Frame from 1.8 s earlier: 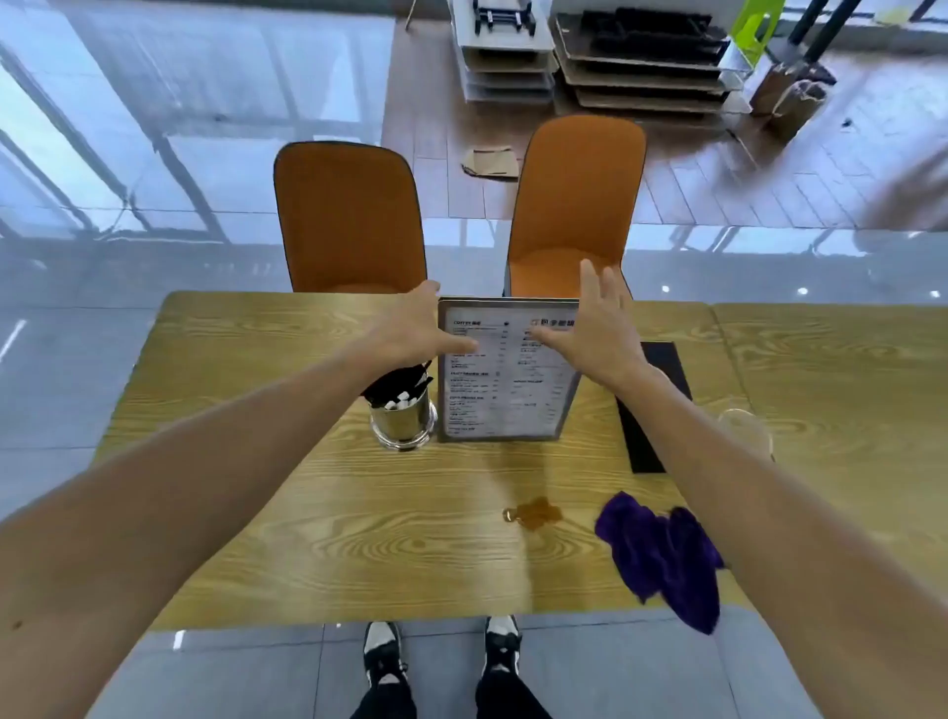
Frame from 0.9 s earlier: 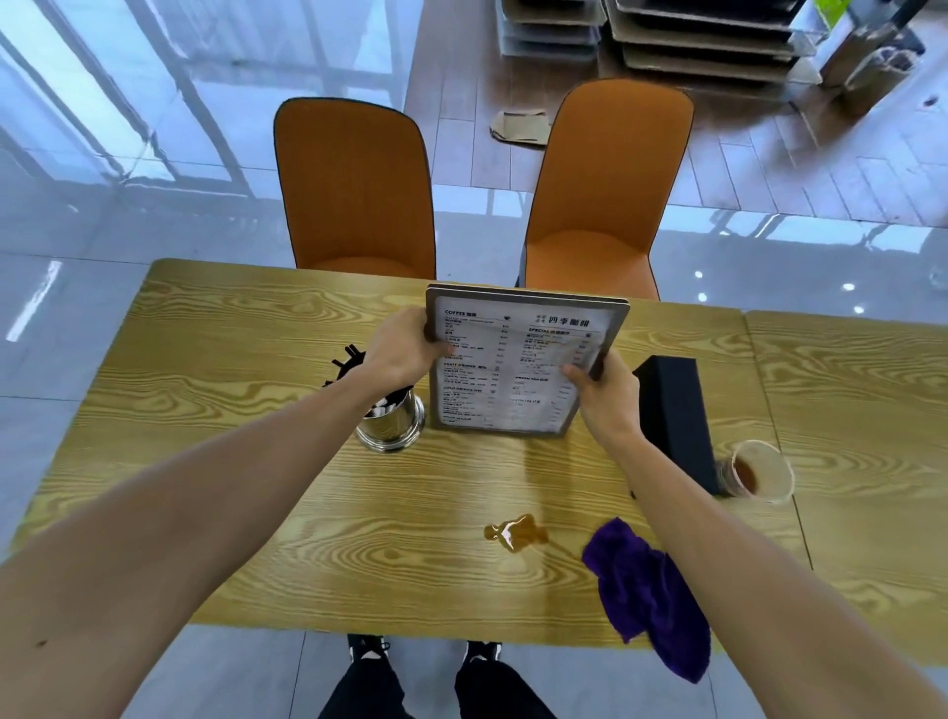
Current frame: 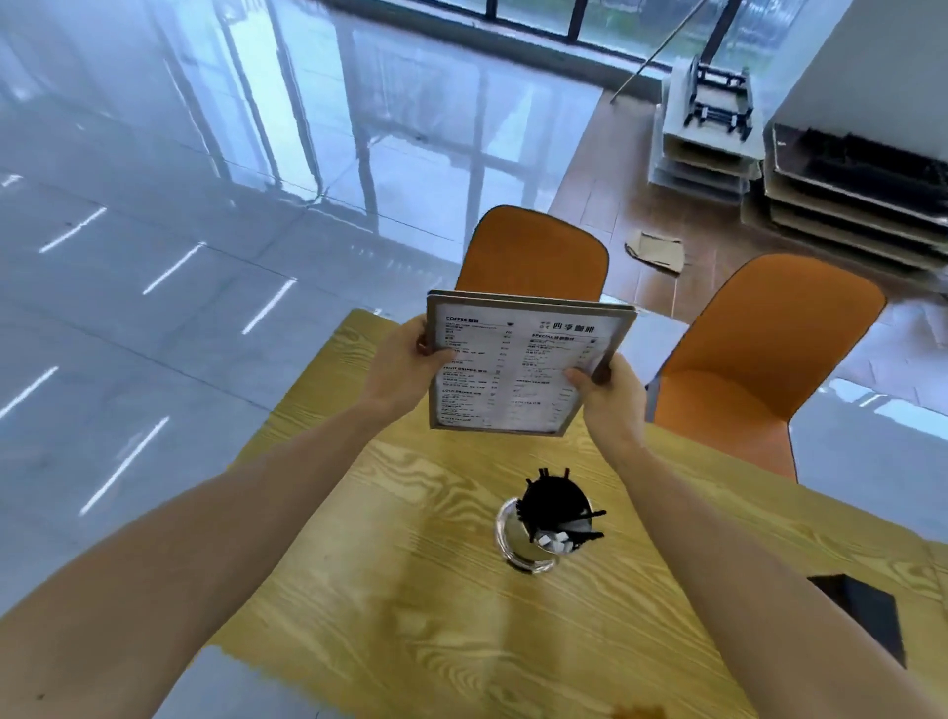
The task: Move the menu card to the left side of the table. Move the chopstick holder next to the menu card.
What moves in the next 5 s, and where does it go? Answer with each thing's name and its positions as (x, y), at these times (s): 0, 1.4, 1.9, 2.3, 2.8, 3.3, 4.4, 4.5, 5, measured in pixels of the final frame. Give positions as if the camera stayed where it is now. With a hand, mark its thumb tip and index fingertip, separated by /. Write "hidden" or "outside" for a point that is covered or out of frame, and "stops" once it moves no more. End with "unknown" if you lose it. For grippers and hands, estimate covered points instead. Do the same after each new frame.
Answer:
framed menu card stand: (514, 366) (308, 315) stops
metal chopstick holder with chopsticks: (544, 525) (544, 525) (544, 525) (544, 525) (541, 520) (469, 476) (268, 437) stops
left hand: (453, 351)/(448, 337) (259, 327)/(250, 326) (429, 396)/(408, 363) (512, 505)/(511, 436) (549, 565)/(522, 486) (478, 516)/(448, 453) (242, 450)/(215, 421) (244, 450)/(215, 421) (285, 488)/(280, 486)
right hand: (572, 373)/(582, 367) (363, 306)/(376, 296) (478, 356)/(485, 328) (599, 454)/(600, 409) (555, 566)/(566, 498) (463, 514)/(482, 455) (233, 463)/(259, 408) (229, 462)/(259, 408) (304, 461)/(322, 418)

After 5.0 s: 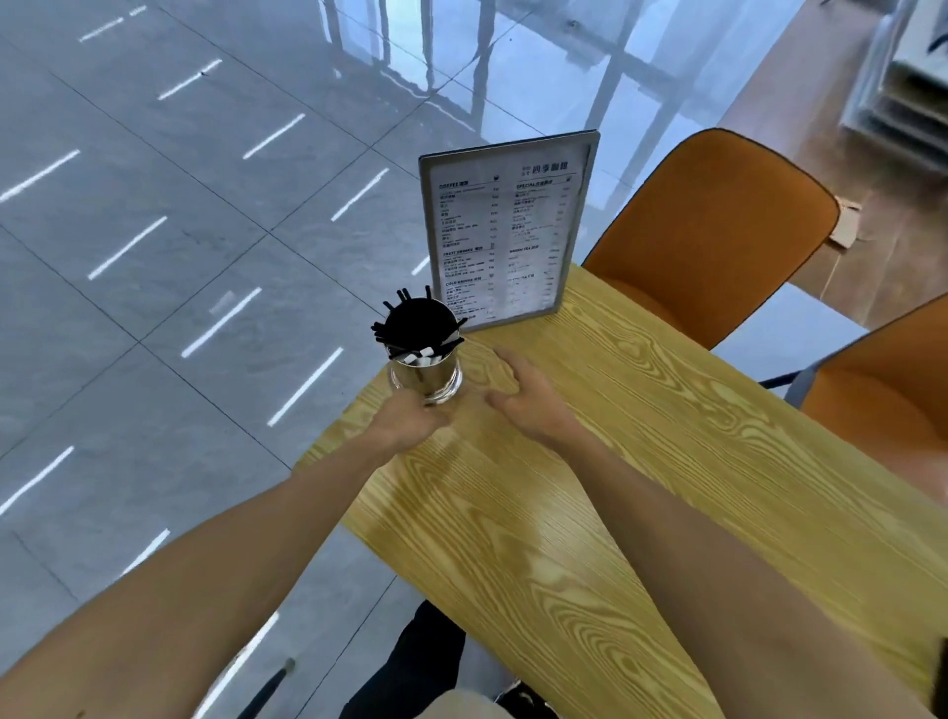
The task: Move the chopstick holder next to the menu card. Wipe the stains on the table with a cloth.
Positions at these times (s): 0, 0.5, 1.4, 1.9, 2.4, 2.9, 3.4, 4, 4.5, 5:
purple cloth: outside outside outside outside outside outside outside (730, 710) (708, 588) (678, 530)
left hand: (456, 415)/(445, 410) (664, 508)/(626, 441) outside outside outside outside outside outside/(712, 675) (716, 619)/(696, 550) (679, 553)/(673, 495)
right hand: (481, 392)/(497, 349) (680, 507)/(696, 468) outside outside outside outside outside outside (734, 634)/(770, 595) (701, 559)/(735, 525)

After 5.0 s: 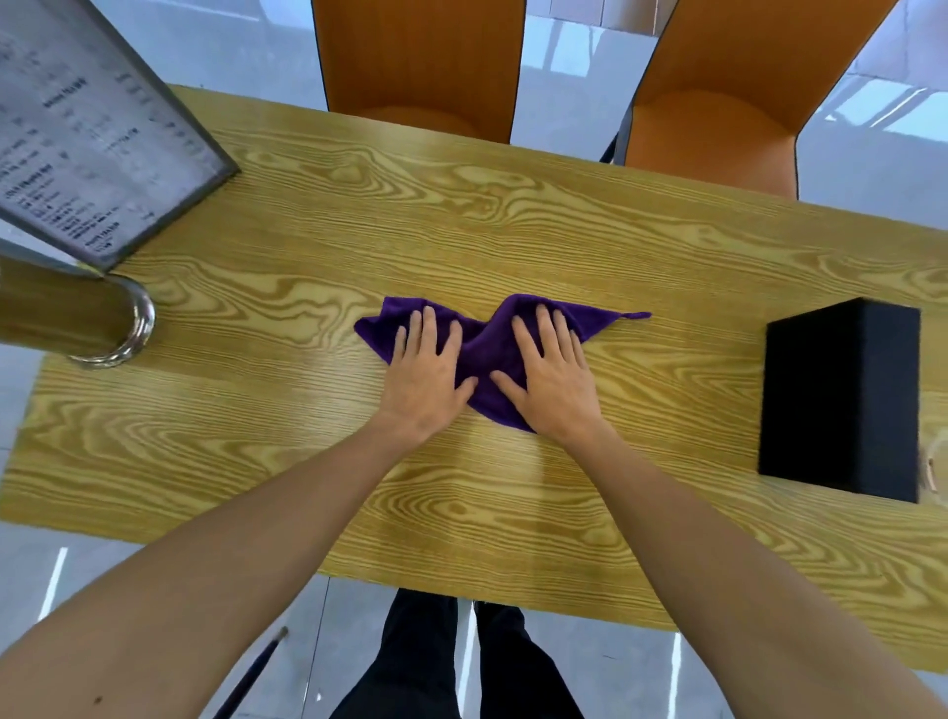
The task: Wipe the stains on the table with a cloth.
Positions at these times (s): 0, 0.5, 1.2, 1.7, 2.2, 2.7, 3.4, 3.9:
purple cloth: (490, 351) (535, 449) (498, 483) (439, 327) (441, 326) (492, 464) (477, 444) (466, 282)
left hand: (474, 377)/(449, 320) (519, 473)/(499, 413) (481, 520)/(453, 463) (432, 356)/(399, 303) (436, 356)/(420, 302) (479, 497)/(465, 440) (461, 475)/(452, 421) (458, 307)/(455, 251)
right hand: (497, 372)/(525, 318) (546, 470)/(575, 420) (511, 511)/(534, 449) (449, 352)/(471, 292) (453, 353)/(474, 299) (506, 491)/(524, 436) (492, 472)/(512, 423) (479, 312)/(497, 264)

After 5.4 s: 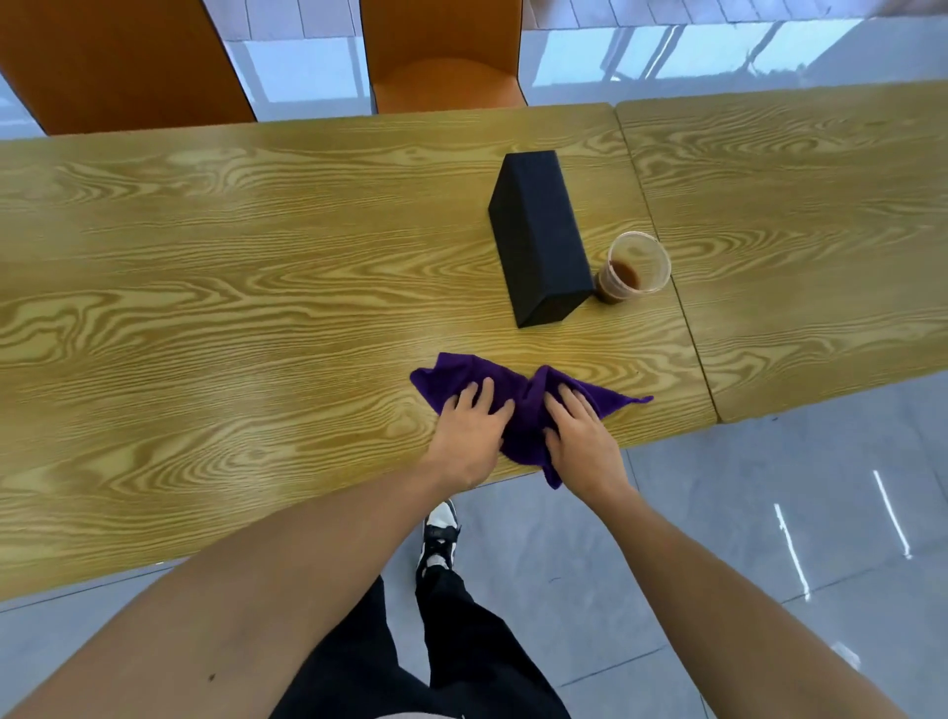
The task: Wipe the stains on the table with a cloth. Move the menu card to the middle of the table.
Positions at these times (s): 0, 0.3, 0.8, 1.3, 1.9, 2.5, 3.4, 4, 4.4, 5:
framed menu card stand: outside outside outside outside outside outside outside (111, 173) (237, 213) (269, 224)
purple cloth: (523, 408) (506, 410) (477, 411) stops
left hand: (497, 437)/(507, 396) (467, 443)/(465, 430) (257, 355)/(223, 318) outside outside outside outside (24, 184)/(20, 178) (165, 221)/(155, 214) (201, 234)/(186, 224)
right hand: (550, 432)/(547, 396) (527, 419)/(533, 395) (307, 328)/(307, 271) outside outside outside outside (200, 166)/(209, 143) (314, 207)/(329, 186) (342, 218)/(358, 203)

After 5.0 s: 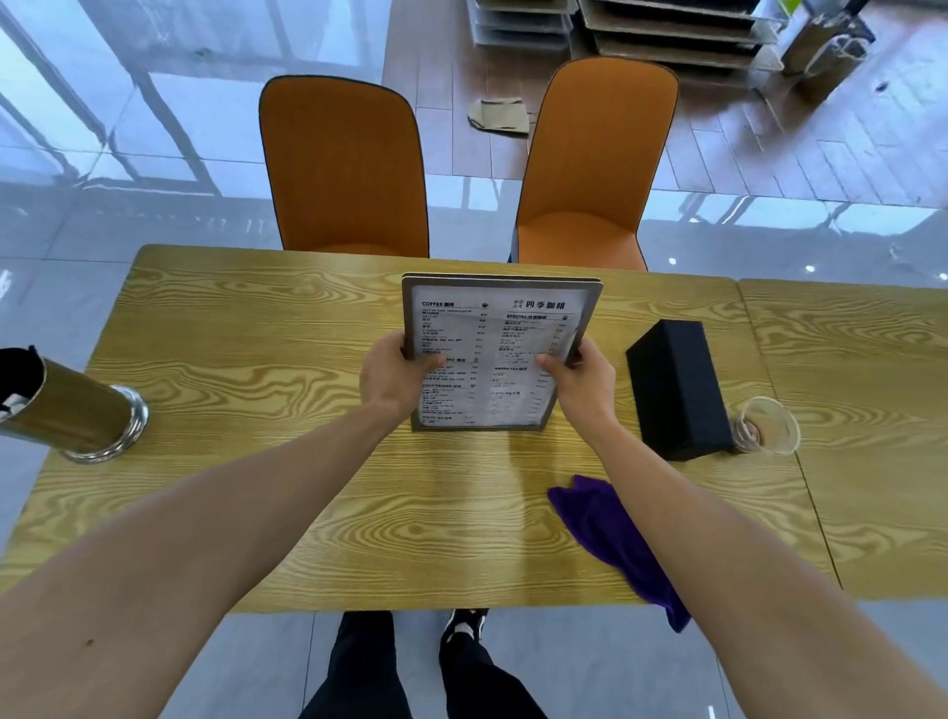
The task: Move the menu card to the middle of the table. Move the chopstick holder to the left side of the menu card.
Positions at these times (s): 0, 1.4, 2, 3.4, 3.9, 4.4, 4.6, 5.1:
metal chopstick holder with chopsticks: (62, 408) (62, 408) (62, 408) (106, 370) (261, 352) (343, 372) (356, 371) (363, 373)
left hand: (444, 355)/(431, 344) (358, 406)/(330, 363) (30, 401)/outside (51, 371)/(32, 342) (222, 343)/(223, 317) (320, 364)/(316, 341) (332, 367)/(329, 339) (339, 365)/(339, 343)
right hand: (543, 358)/(554, 347) (386, 434)/(389, 399) (106, 407)/(72, 307) (85, 387)/(80, 324) (249, 365)/(252, 317) (331, 387)/(349, 344) (343, 385)/(364, 346) (366, 388)/(390, 362)

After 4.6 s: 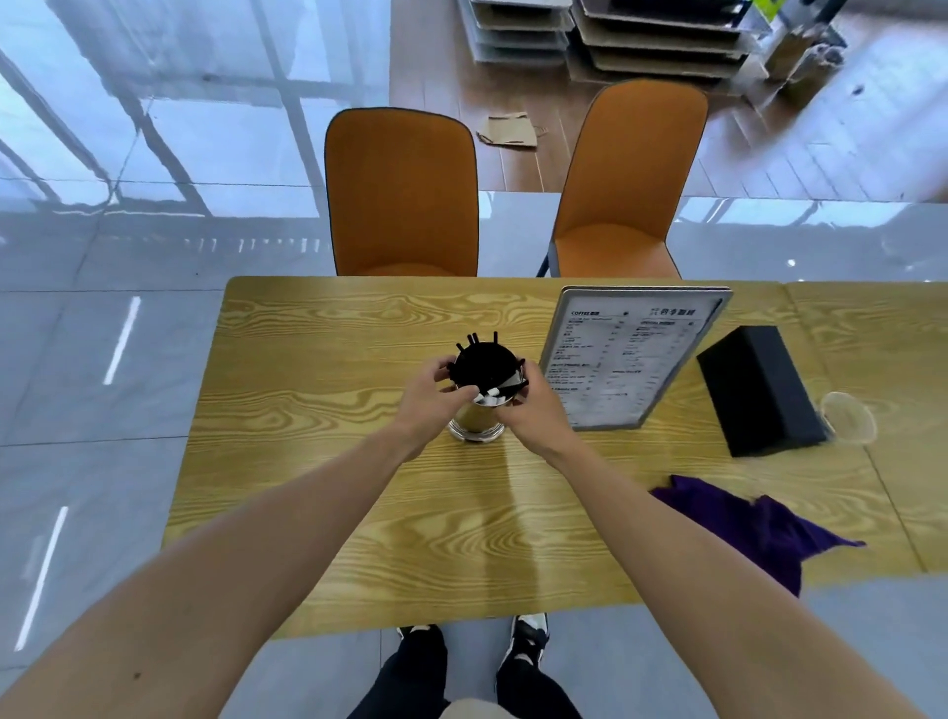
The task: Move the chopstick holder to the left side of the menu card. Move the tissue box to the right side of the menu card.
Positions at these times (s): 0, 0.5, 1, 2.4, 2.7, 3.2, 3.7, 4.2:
black tissue box: (758, 391) (758, 391) (758, 391) (763, 391) (757, 389) (735, 395) (727, 410) (720, 418)
left hand: (475, 388)/(462, 361) (482, 386)/(472, 365) (515, 326)/(500, 313) (799, 372)/(761, 323) (779, 372)/(745, 322) (740, 399)/(699, 383) (701, 406)/(666, 394) (688, 434)/(684, 439)
right hand: (485, 404)/(498, 367) (498, 406)/(514, 380) (552, 393)/(562, 392) (799, 412)/(792, 403) (789, 414)/(781, 401) (782, 429)/(773, 399) (777, 450)/(797, 427) (781, 439)/(791, 425)

